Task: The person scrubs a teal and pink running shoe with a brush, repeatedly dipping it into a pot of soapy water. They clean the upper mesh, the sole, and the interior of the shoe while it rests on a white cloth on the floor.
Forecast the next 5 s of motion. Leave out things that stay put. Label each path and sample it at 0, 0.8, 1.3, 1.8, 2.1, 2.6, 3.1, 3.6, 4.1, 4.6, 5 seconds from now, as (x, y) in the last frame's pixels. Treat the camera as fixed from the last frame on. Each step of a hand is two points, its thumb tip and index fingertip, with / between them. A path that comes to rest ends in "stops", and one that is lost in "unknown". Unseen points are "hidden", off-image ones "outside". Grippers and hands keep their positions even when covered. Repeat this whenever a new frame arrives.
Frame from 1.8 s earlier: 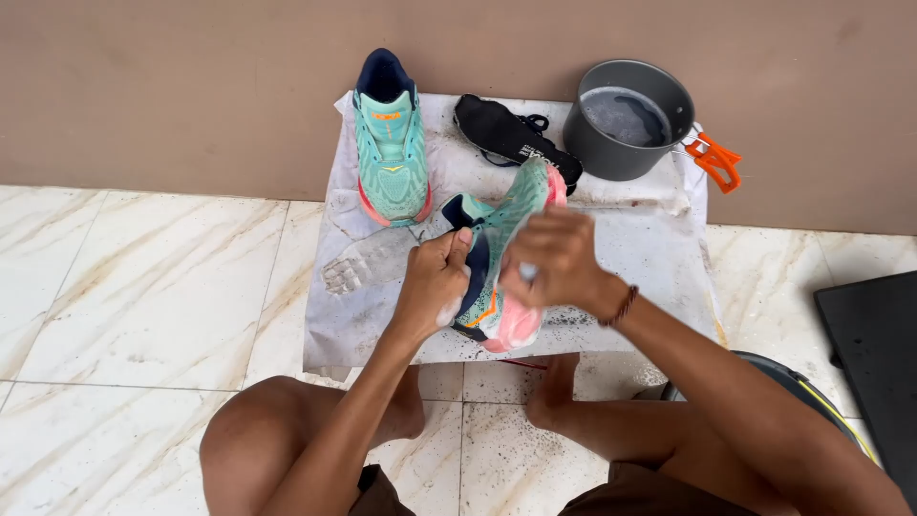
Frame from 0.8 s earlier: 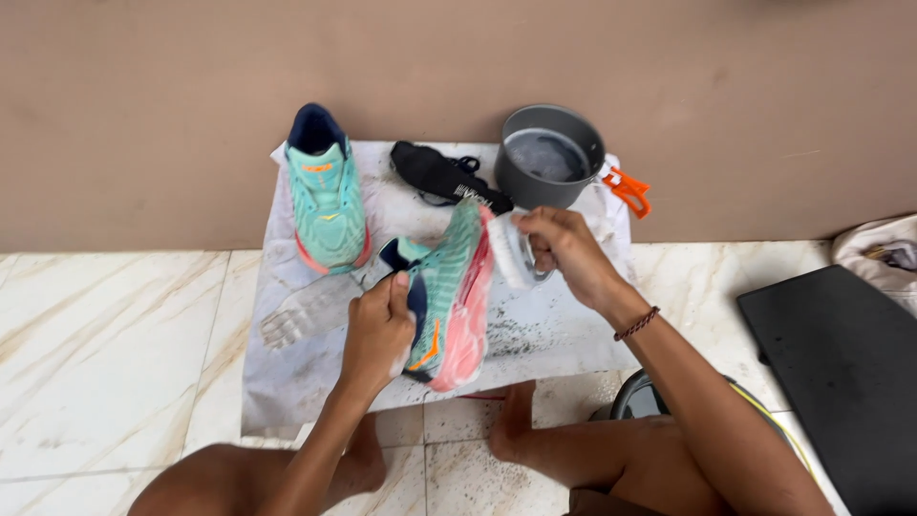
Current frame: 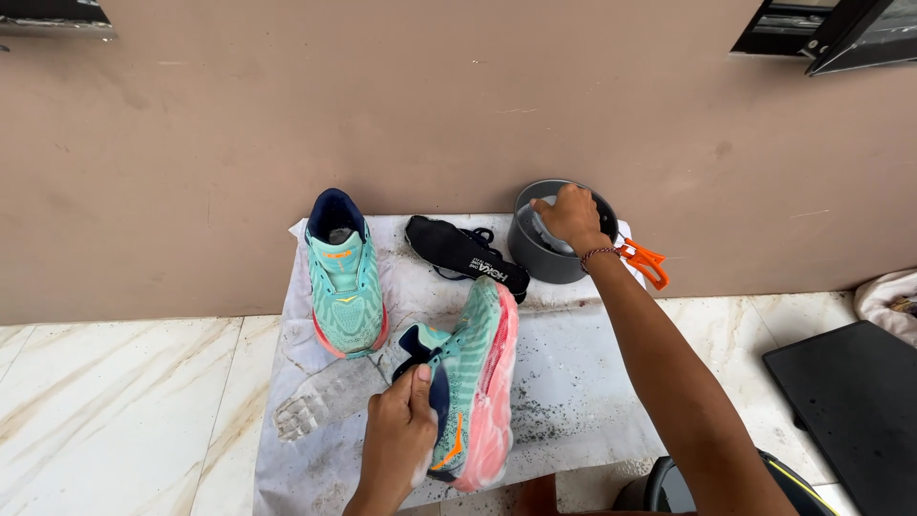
small white scrub brush: (549, 218) (545, 289) (446, 466) (446, 465) (498, 350) (460, 436) (436, 457) (442, 453) (439, 467) (429, 473) (442, 464)
left hand: (424, 372)/(424, 409) (437, 366)/(444, 410) (426, 356)/(431, 401) (431, 357)/(407, 396) (427, 360)/(431, 414) (444, 363)/(454, 381) (436, 349)/(417, 372) (441, 353)/(427, 373) (449, 351)/(433, 375) (444, 348)/(442, 385) (449, 352)/(450, 387)
right hand: (531, 202)/(558, 217) (554, 257)/(552, 273) (430, 494)/(449, 495) (438, 497)/(471, 506) (478, 348)/(511, 357) (447, 467)/(485, 468) (422, 498)/(450, 492) (430, 484)/(460, 490) (429, 501)/outside outside (438, 510)/(469, 510)

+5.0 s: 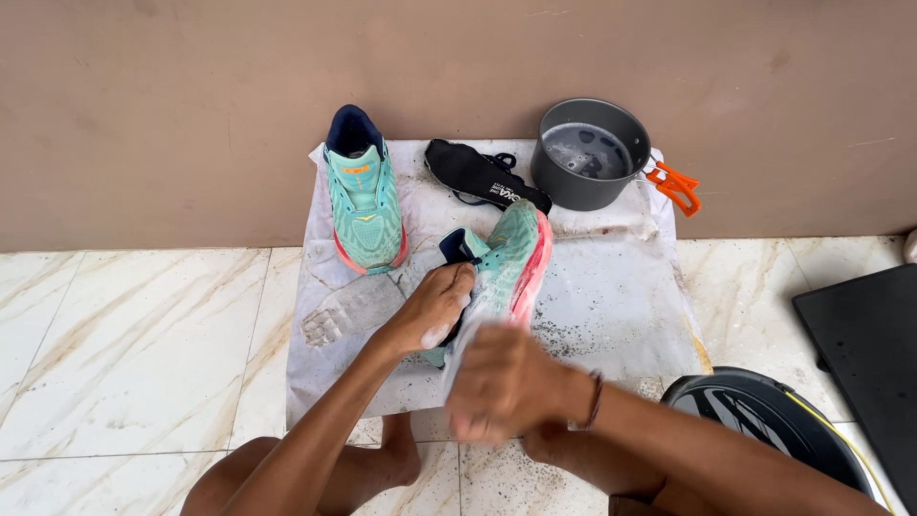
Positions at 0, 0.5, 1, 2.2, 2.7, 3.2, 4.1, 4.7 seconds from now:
teal and pink running shoe: (496, 292) (493, 294) (490, 293) (478, 316) (480, 318) (473, 310) (476, 310) (480, 313)
small white scrub brush: (458, 367) (500, 316) (550, 234) (483, 290) (471, 303) (484, 273) (521, 245) (542, 245)
left hand: (467, 269)/(468, 303) (467, 266)/(468, 300) (483, 283)/(484, 266) (457, 318)/(468, 285) (458, 337)/(476, 290) (446, 315)/(464, 278) (441, 327)/(470, 274) (437, 323)/(465, 270)
right hand: (454, 406)/(484, 408) (494, 330)/(516, 332) (535, 221)/(555, 245) (467, 278)/(482, 279) (454, 332)/(456, 309) (472, 297)/(466, 290) (504, 263)/(511, 263) (520, 268)/(536, 272)

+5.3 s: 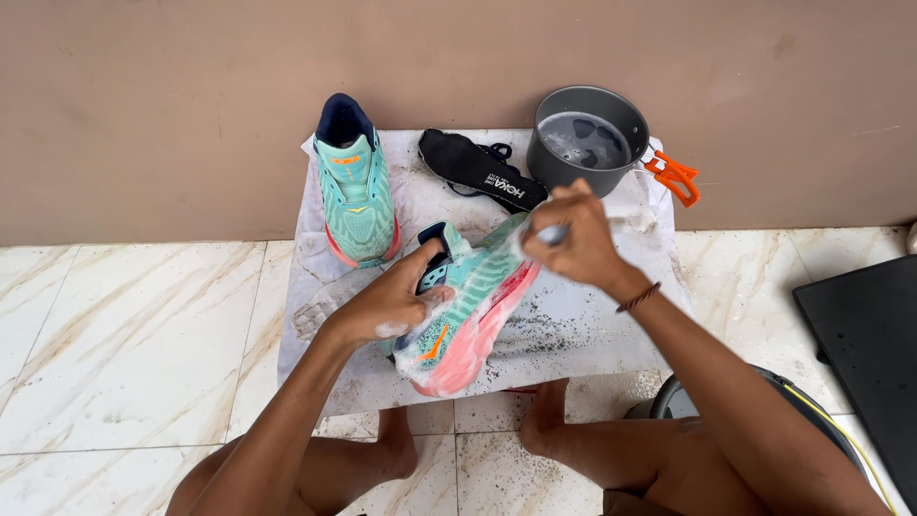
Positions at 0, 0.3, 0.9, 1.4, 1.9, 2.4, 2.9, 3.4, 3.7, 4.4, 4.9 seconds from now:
teal and pink running shoe: (467, 301) (465, 302) (467, 302) (471, 306) (438, 317) (445, 309) (450, 310) (450, 323) (449, 325) (449, 320) (448, 312)
small white scrub brush: (539, 235) (524, 251) (546, 236) (514, 280) (578, 237) (517, 302) (510, 290) (544, 277) (529, 309) (528, 348) (517, 345)
left hand: (439, 300)/(461, 252) (441, 302)/(463, 252) (445, 297)/(463, 253) (451, 305)/(457, 263) (429, 298)/(438, 278) (437, 301)/(450, 266) (448, 312)/(461, 281) (453, 328)/(472, 302) (454, 332)/(473, 308) (448, 321)/(464, 297) (450, 313)/(465, 289)
right hand: (515, 237)/(538, 247) (494, 256)/(520, 267) (524, 229)/(552, 249) (490, 301)/(515, 313) (559, 230)/(594, 254) (493, 301)/(517, 321) (481, 301)/(514, 311) (529, 271)/(551, 288) (499, 315)/(520, 326) (509, 355)/(528, 362) (499, 352)/(521, 357)

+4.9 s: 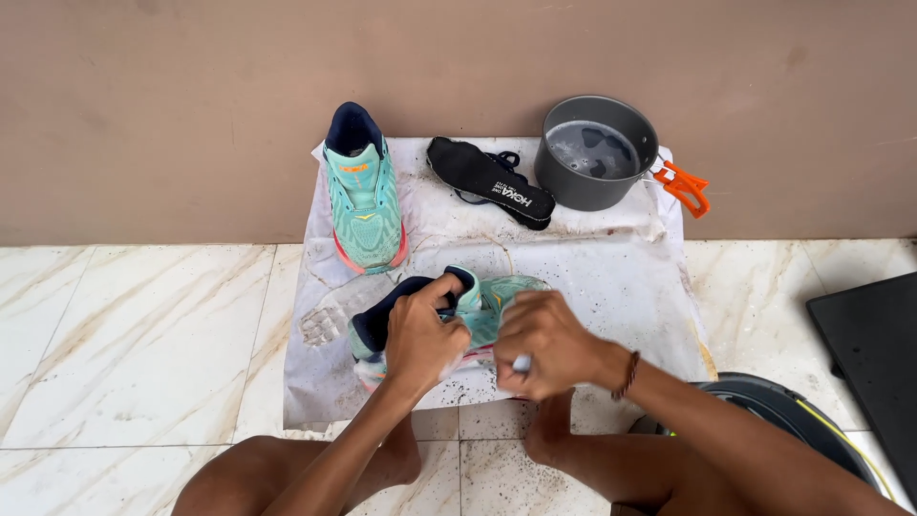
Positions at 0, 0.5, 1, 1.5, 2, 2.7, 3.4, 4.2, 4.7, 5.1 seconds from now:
teal and pink running shoe: (450, 324) (448, 325) (455, 324) (451, 324) (451, 320) (452, 316) (454, 318) (457, 324) (470, 311) (480, 322)
small white scrub brush: (519, 358) (505, 351) (516, 320) (519, 289) (545, 250) (519, 331) (579, 275) (530, 324) (586, 269) (554, 262)
left hand: (451, 326)/(467, 301) (456, 330)/(468, 309) (471, 336)/(479, 318) (463, 337)/(471, 321) (459, 332)/(469, 313) (433, 300)/(451, 274) (432, 309)/(451, 281) (435, 314)/(454, 286) (462, 321)/(468, 293) (506, 338)/(499, 321)
right hand: (500, 365)/(522, 371) (483, 355)/(512, 362) (490, 324)/(512, 335) (503, 278)/(523, 296) (541, 236)/(551, 258) (507, 327)/(529, 347) (572, 259)/(592, 288) (511, 351)/(534, 357) (588, 252)/(601, 283) (539, 256)/(559, 271)

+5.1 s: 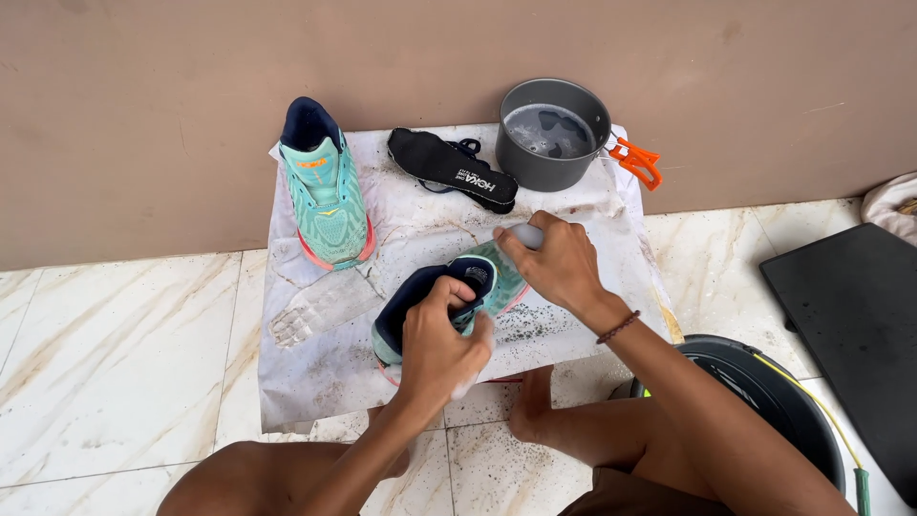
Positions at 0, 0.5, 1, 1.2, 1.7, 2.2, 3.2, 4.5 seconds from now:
small white scrub brush: (521, 239) (535, 236) (521, 234) (505, 251) (521, 224) (523, 214) (516, 258) (474, 324)
left hand: (479, 317)/(472, 301) (471, 303)/(470, 328) (477, 314)/(471, 347) (480, 320)/(473, 354) (483, 320)/(473, 355) (483, 318)/(472, 355) (442, 306)/(455, 307) (424, 283)/(434, 277)
right hand: (506, 235)/(528, 248) (514, 226)/(548, 230) (500, 240)/(525, 251) (485, 247)/(500, 263) (503, 224)/(528, 228) (503, 219)/(531, 216) (500, 253)/(519, 259) (463, 348)/(498, 359)

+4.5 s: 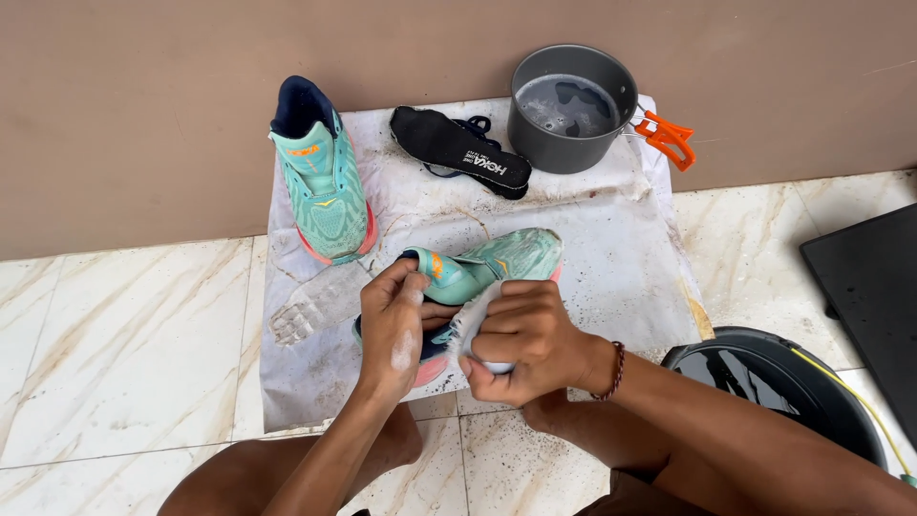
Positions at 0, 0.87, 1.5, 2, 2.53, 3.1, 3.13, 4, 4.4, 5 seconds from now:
teal and pink running shoe: (458, 295) (452, 291) (443, 295) (443, 293) (439, 288) (441, 300) (441, 301) (457, 311) stops
small white scrub brush: (479, 330) (455, 362) (461, 313) (475, 293) (438, 361) (528, 246) (528, 249) (529, 293) stops
left hand: (428, 279)/(438, 272) (414, 278)/(409, 287) (396, 272)/(400, 278) (394, 272)/(396, 281) (397, 267)/(404, 279) (402, 271)/(410, 274) (404, 271)/(413, 275) (420, 284)/(428, 285) (419, 282)/(425, 283) (419, 278)/(423, 277)
right hand: (466, 357)/(504, 367) (444, 380)/(488, 385) (452, 338)/(483, 344) (465, 307)/(492, 320) (433, 379)/(464, 386) (514, 223)/(539, 230) (508, 234)/(535, 226) (500, 301)/(487, 296) stops

